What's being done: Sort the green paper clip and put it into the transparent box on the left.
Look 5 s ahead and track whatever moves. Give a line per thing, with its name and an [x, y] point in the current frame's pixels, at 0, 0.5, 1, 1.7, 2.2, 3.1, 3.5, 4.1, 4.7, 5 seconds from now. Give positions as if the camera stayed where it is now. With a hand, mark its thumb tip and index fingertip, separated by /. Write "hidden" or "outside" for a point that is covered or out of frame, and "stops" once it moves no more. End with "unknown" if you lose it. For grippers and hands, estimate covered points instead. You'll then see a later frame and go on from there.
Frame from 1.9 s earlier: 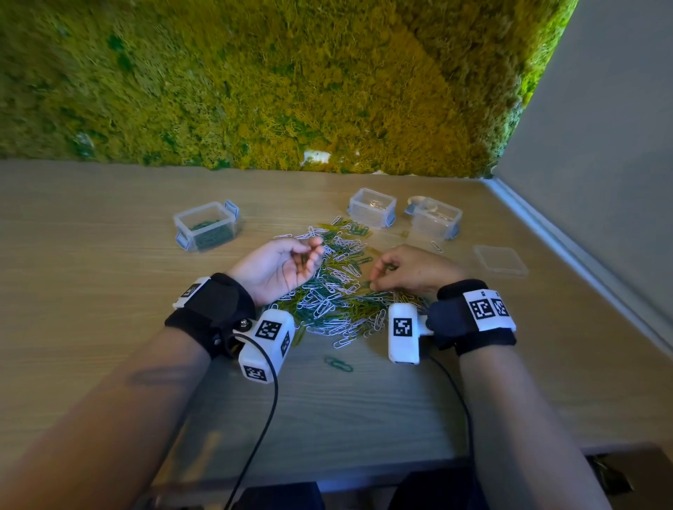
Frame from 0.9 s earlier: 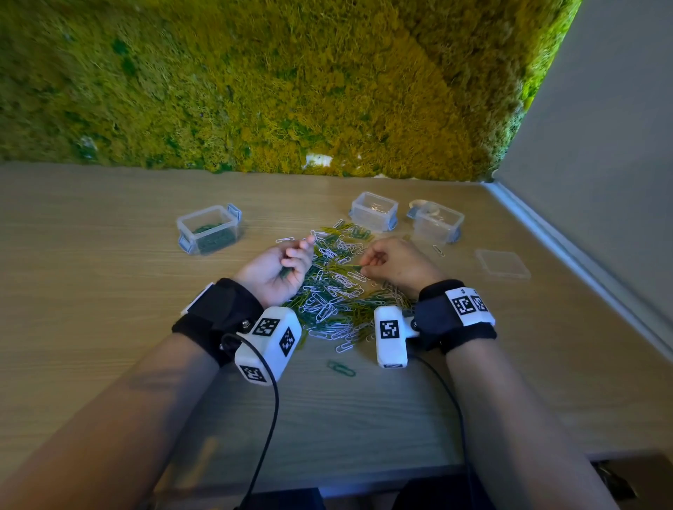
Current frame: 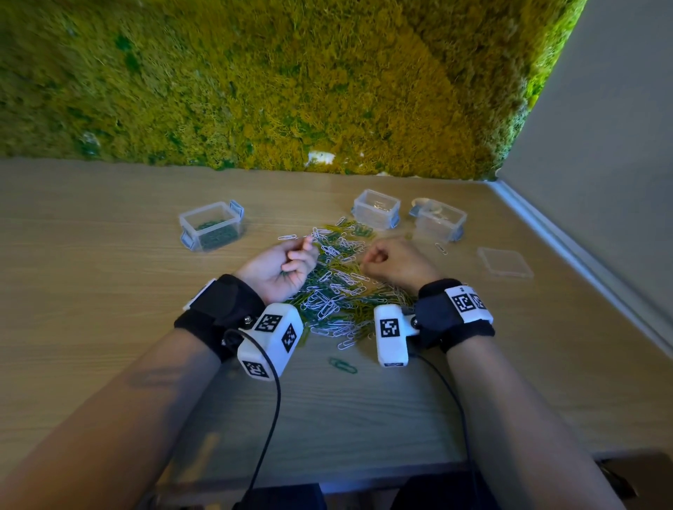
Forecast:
bunch of green paper clips: hidden [292, 272] [261, 257] [265, 261] [273, 260] [296, 263] [285, 260] stops
left hand: [305, 240]/[311, 241] [309, 242]/[322, 242] [280, 226]/[275, 231] [293, 234]/[280, 233] [294, 234]/[290, 237] [307, 237]/[333, 241] [299, 238]/[318, 233] stops
right hand: [360, 268]/[364, 268] [344, 241]/[335, 231] [344, 245]/[344, 239] [347, 258]/[348, 253] [331, 282]/[333, 269] [350, 250]/[348, 250] [339, 275]/[343, 271] [340, 267]/[346, 260] [337, 275]/[344, 263] [352, 245]/[353, 244]

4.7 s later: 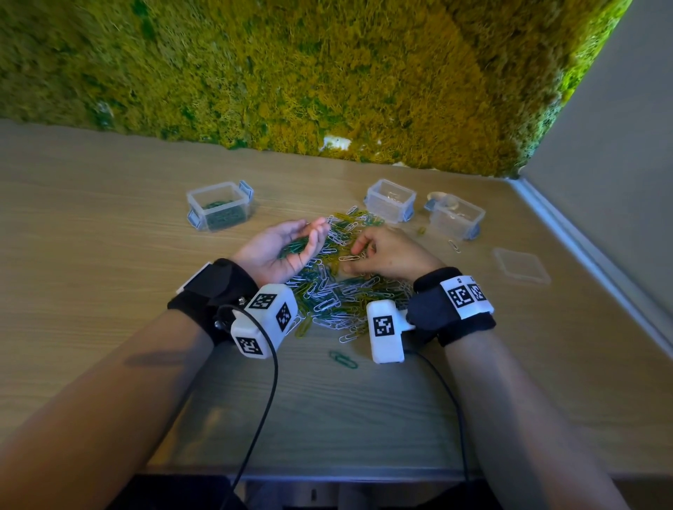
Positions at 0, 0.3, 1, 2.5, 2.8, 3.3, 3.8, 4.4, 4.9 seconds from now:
bunch of green paper clips: [294, 246] [295, 246] [296, 246] [307, 254] [304, 251] [299, 249] [308, 255] [305, 252] [278, 241]
left hand: [306, 220]/[328, 219] [307, 221]/[326, 219] [308, 221]/[330, 220] [317, 225]/[344, 239] [315, 229]/[338, 232] [324, 228]/[335, 226] [318, 229]/[348, 238] [315, 227]/[335, 235] [291, 220]/[293, 218]
right hand: [344, 265]/[352, 253] [362, 236]/[363, 235] [355, 269]/[356, 270] [353, 228]/[356, 231] [339, 235]/[336, 228] [354, 278]/[353, 274] [349, 229]/[346, 227] [347, 223]/[346, 225] [330, 265]/[325, 251]

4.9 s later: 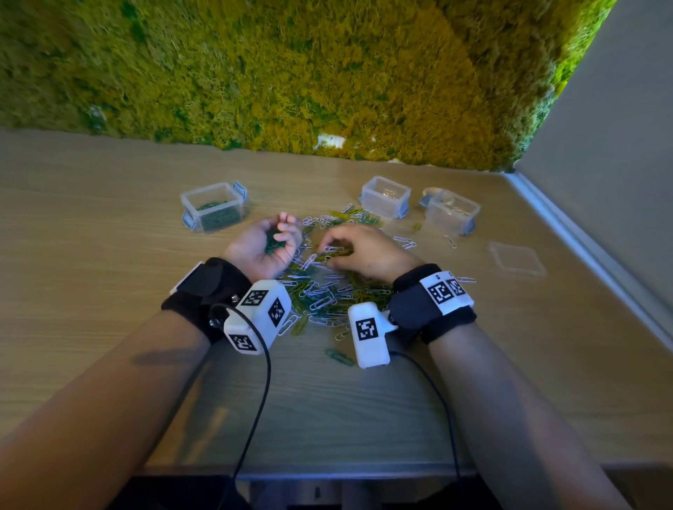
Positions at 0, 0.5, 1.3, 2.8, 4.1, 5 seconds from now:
bunch of green paper clips: [273, 241] [274, 246] [287, 240] [276, 242] [286, 242] [197, 154]
left hand: [285, 219]/[287, 217] [296, 218]/[296, 216] [291, 218]/[307, 215] [290, 221]/[296, 216] [287, 216]/[297, 216] [191, 129]/[201, 141]
right hand: [326, 264]/[320, 249] [368, 223]/[357, 222] [348, 237]/[347, 237] [326, 244]/[315, 227] [334, 268]/[335, 265] [358, 207]/[351, 210]

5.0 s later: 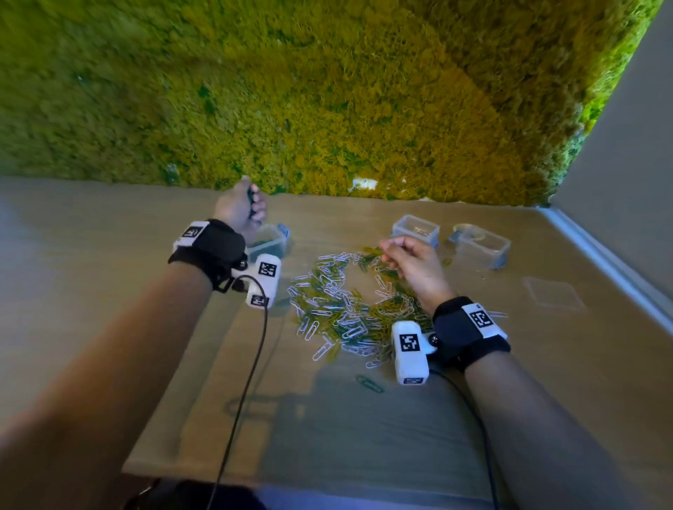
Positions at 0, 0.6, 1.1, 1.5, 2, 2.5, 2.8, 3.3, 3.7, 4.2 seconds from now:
left hand: [247, 183]/[254, 192] [363, 276]/[361, 270] [384, 299]/[381, 286] [354, 263]/[360, 260] [357, 267]/[361, 257] [354, 264]/[356, 264] [360, 255]/[378, 260] [357, 264]/[359, 257] [346, 264]/[353, 255] [350, 254]/[350, 252]
right hand: [387, 244]/[381, 247] [416, 292]/[409, 273] [385, 303]/[377, 283] [422, 276]/[404, 257] [415, 299]/[417, 291] [418, 282]/[418, 281] [394, 272]/[394, 261] [372, 295]/[366, 284] [383, 272]/[382, 273] [382, 293]/[382, 293]

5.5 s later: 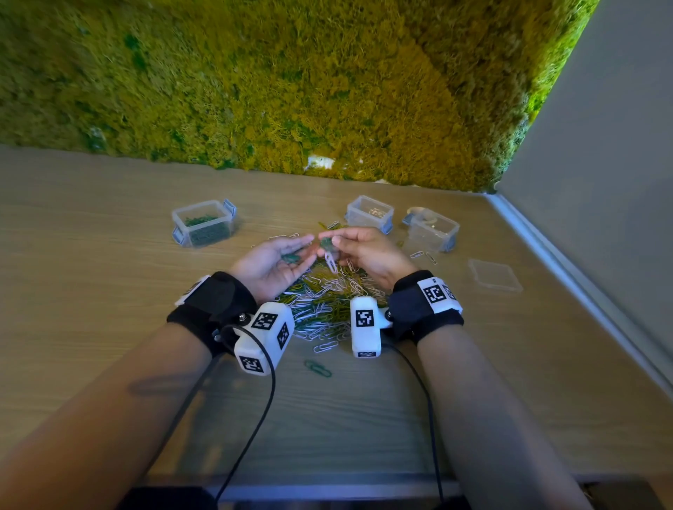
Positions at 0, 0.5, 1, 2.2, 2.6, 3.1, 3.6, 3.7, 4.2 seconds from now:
bunch of green paper clips: [291, 258] [291, 257] [283, 257] [270, 257] [291, 259] [274, 256] [267, 253] [269, 253] [290, 262]
left hand: [308, 238]/[318, 238] [295, 236]/[313, 236] [291, 231]/[302, 235] [280, 233]/[292, 232] [308, 236]/[314, 238] [284, 237]/[292, 232] [270, 231]/[278, 227] [270, 230]/[280, 227] [302, 239]/[321, 243]
right hand: [332, 243]/[321, 237] [328, 235]/[319, 224] [327, 253]/[329, 253] [319, 265]/[320, 264] [323, 240]/[320, 242] [330, 245]/[328, 244] [305, 261]/[304, 255] [308, 259]/[309, 258] [316, 230]/[313, 232]

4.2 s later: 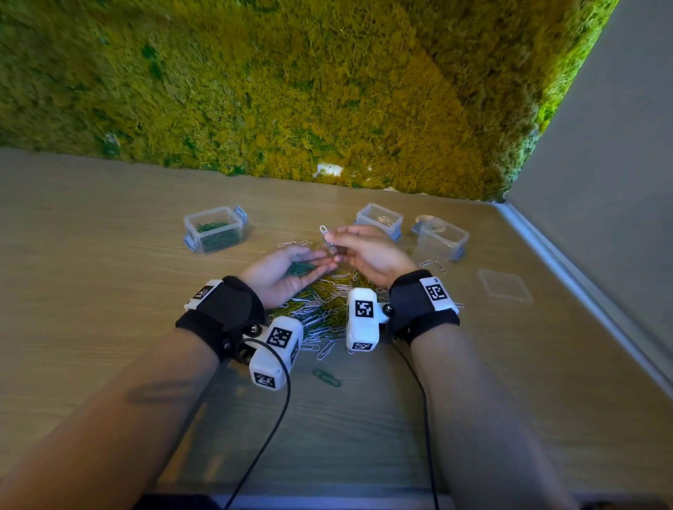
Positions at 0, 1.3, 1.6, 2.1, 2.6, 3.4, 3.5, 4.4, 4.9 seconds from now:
bunch of green paper clips: [300, 269] [287, 266] [258, 254] [281, 260] [271, 255] [282, 263] [282, 259] [285, 261] [285, 264]
left hand: [312, 246]/[330, 251] [294, 240]/[314, 244] [260, 237]/[264, 232] [286, 238]/[295, 237] [276, 229]/[294, 232] [289, 243]/[298, 243] [289, 239]/[292, 244] [291, 237]/[298, 243] [287, 233]/[293, 242]
right hand: [326, 238]/[323, 239] [317, 235]/[314, 234] [306, 257]/[291, 242] [318, 244]/[315, 240] [342, 244]/[339, 237] [348, 232]/[337, 223] [340, 237]/[334, 231] [376, 252]/[365, 236] [318, 281]/[325, 263]

